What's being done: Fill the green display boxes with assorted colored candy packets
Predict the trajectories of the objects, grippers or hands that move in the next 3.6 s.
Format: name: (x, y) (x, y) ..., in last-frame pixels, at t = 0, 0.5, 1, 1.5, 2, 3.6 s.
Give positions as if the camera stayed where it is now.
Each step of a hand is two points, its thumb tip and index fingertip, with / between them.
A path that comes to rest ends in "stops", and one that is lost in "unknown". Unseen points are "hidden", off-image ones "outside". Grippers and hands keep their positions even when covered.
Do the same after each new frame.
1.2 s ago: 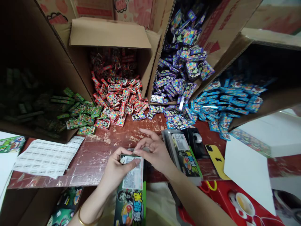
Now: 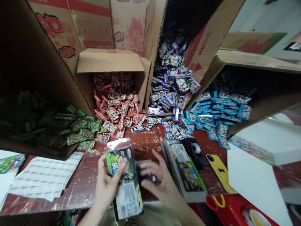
green and black display box: (124, 181) (135, 206) (134, 203) (132, 209) (132, 206) (135, 204)
left hand: (126, 166)/(112, 152) (132, 173)/(126, 171) (133, 182)/(133, 181) (130, 176)/(128, 173) (128, 167)/(128, 169) (131, 166)/(134, 171)
right hand: (143, 181)/(151, 151) (144, 173)/(152, 161) (138, 175)/(145, 157) (136, 175)/(143, 155) (136, 169)/(139, 151) (134, 167)/(136, 169)

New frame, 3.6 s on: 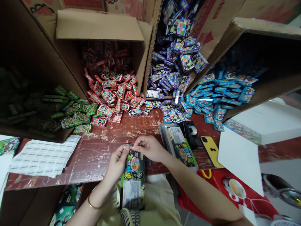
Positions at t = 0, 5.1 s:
right hand: (132, 148)/(134, 150) (177, 156)/(177, 156)

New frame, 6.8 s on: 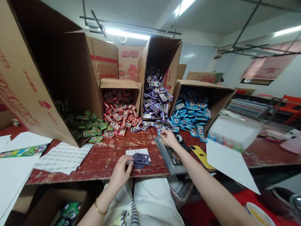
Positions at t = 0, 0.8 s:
left hand: (131, 163)/(134, 162) (170, 181)/(176, 171)
right hand: (160, 137)/(158, 136) (169, 137)/(168, 137)

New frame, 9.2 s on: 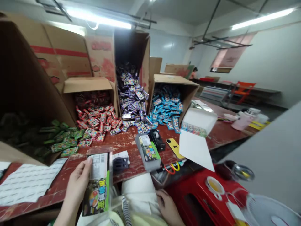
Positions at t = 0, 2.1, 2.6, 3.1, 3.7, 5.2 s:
green and black display box: (98, 184) (112, 170) (111, 178) (115, 185) (116, 189) (115, 189)
blue candy packet: hidden (152, 120) (132, 155) (119, 144) (121, 153) (124, 157)
left hand: (94, 158)/(95, 162) (106, 157)/(100, 150) (109, 159)/(102, 150) (108, 162)/(112, 160) (113, 161)/(116, 159) (113, 166)/(112, 157)
right hand: (158, 196)/(153, 195) (152, 117)/(150, 119) (131, 156)/(133, 153) (119, 147)/(118, 133) (118, 150)/(117, 149) (117, 152)/(118, 152)

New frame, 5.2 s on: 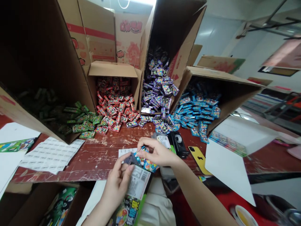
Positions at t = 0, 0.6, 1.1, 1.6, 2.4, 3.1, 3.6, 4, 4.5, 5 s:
green and black display box: (132, 196) (126, 200) (124, 207) (124, 181) (128, 183) (123, 193) (118, 193) (109, 187) (109, 187) (118, 200)
blue candy packet: (147, 161) (143, 161) (137, 168) hidden hidden hidden hidden hidden hidden hidden
purple candy packet: hidden hidden hidden hidden (155, 135) (130, 150) (119, 162) hidden hidden hidden
red candy packet: hidden hidden hidden hidden hidden hidden hidden (116, 125) (127, 136) (122, 160)
left hand: (131, 167)/(130, 155) (134, 183)/(130, 162) (135, 185)/(129, 166) (125, 157)/(118, 146) (131, 160)/(123, 151) (126, 163)/(118, 155) (119, 164)/(116, 159) (111, 165)/(101, 164) (109, 164)/(100, 160) (122, 172)/(111, 164)
right hand: (139, 154)/(139, 154) (143, 157)/(141, 147) (137, 161)/(135, 161) (137, 142)/(139, 141) (157, 139)/(155, 132) (133, 151)/(129, 143) (128, 167)/(125, 165) (114, 121)/(118, 117) (131, 136)/(131, 128) (114, 157)/(111, 158)

